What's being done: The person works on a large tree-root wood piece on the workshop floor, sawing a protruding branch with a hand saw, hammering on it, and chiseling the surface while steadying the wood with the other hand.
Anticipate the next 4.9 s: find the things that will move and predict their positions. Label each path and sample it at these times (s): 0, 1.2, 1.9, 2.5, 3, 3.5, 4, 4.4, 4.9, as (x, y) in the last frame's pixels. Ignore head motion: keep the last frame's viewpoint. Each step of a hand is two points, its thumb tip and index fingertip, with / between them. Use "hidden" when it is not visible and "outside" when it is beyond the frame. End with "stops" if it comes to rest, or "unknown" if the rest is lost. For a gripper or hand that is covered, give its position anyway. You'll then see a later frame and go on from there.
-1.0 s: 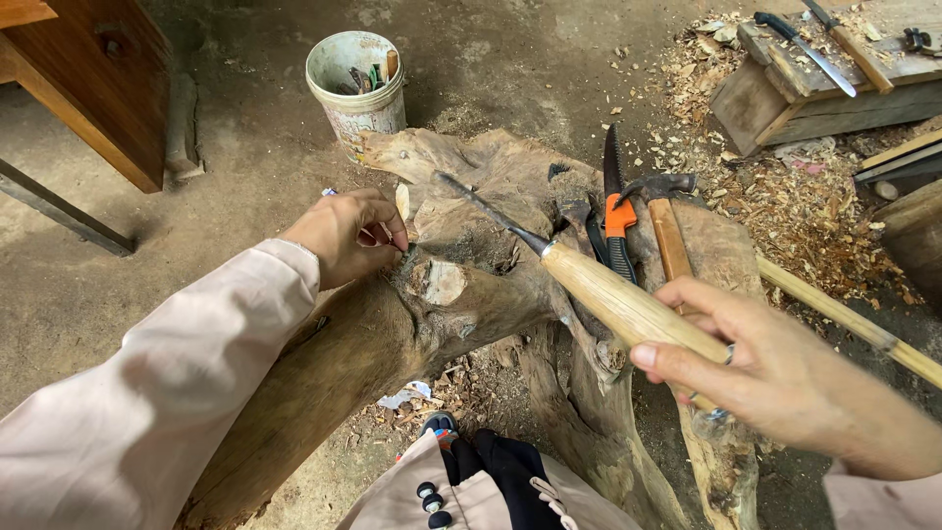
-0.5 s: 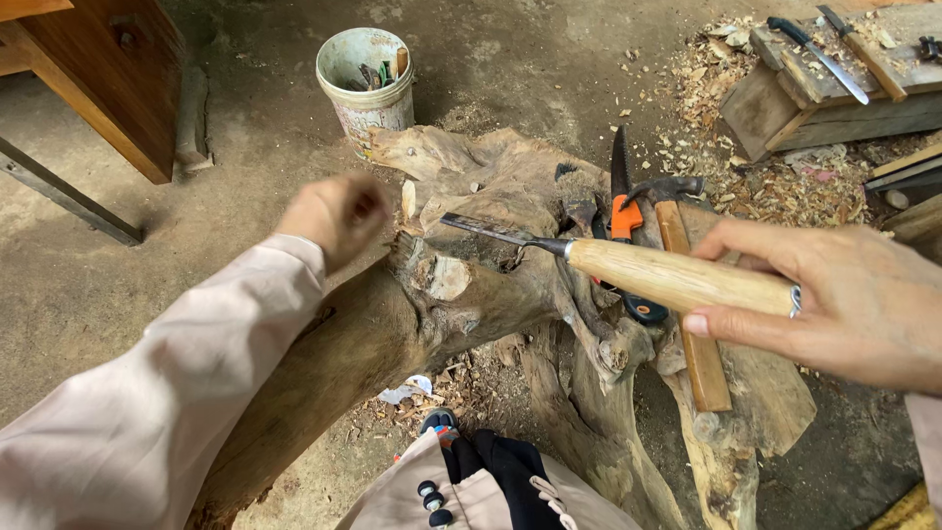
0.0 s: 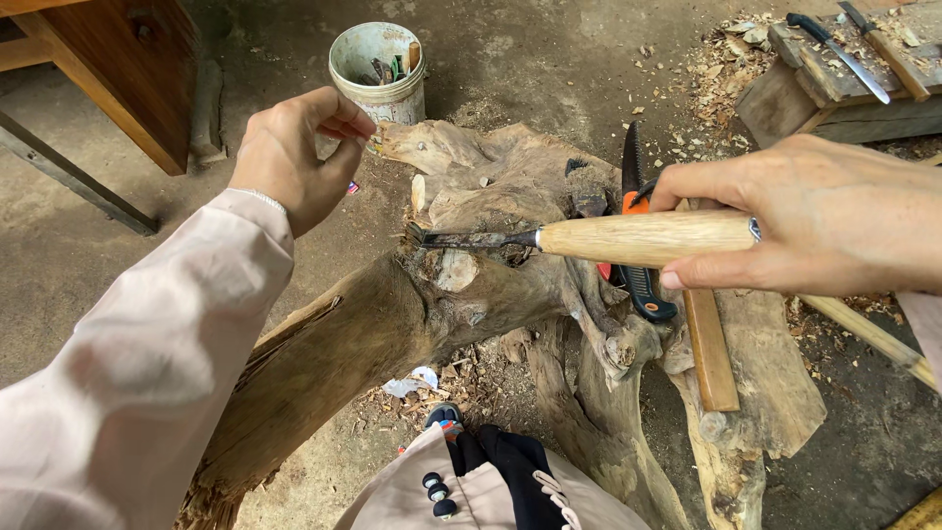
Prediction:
wooden-handled chisel: (596, 240) (551, 158) (510, 132) (526, 148) stops
wooden-handled claw hammer: (701, 302) (701, 302) (703, 275) (831, 263) outside outside outside outside outside
left hand: (357, 144)/(365, 130) (659, 166)/(658, 125) (613, 116)/(592, 87) (628, 140)/(618, 110) (623, 137)/(609, 111) (619, 132)/(611, 109) (615, 140)/(602, 118) stops
right hand: (669, 284)/(669, 223) outside/(857, 23) (681, 273)/(722, 276) (822, 247)/(790, 272) outside/(906, 241) outside/(941, 207) outside/(858, 331) outside/(871, 317) outside

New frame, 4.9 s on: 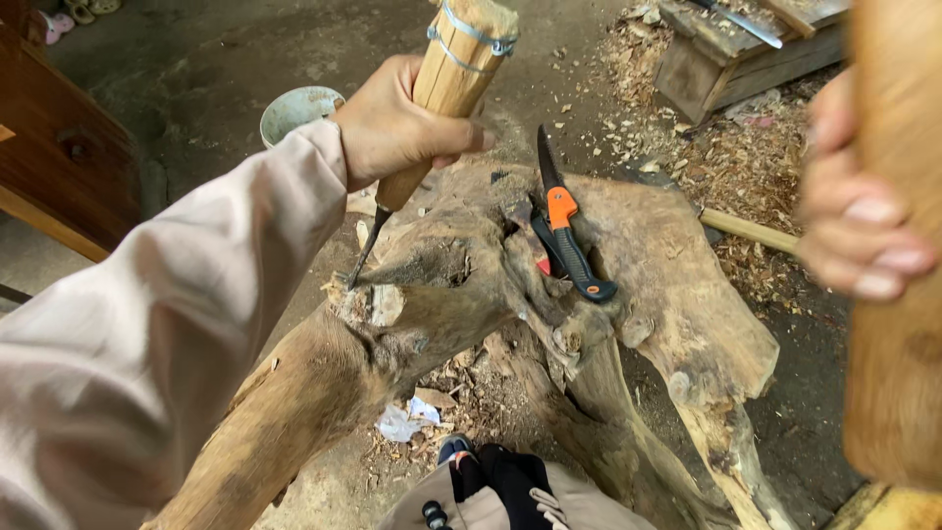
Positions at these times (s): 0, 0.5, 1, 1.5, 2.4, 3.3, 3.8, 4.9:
wooden-handled chisel: (408, 169) (408, 171) (414, 168) (440, 196) (508, 281) (536, 301) (509, 273) (508, 246)
wooden-handled claw hammer: (901, 177) (774, 177) (633, 256) (613, 260) stops
left hand: (488, 143)/(468, 128) (492, 148)/(474, 134) (501, 143)/(488, 86) (497, 196)/(503, 158) (316, 276)/(300, 236) (356, 283)/(345, 274) (354, 279)/(344, 268) (223, 372)/(211, 375)
right hand: outside/(770, 116) (782, 170)/(759, 207) (617, 263)/(656, 246) (634, 139)/(625, 171) (550, 303)/(561, 301) (603, 317)/(574, 332) (572, 294)/(551, 307) (544, 231)/(570, 208)

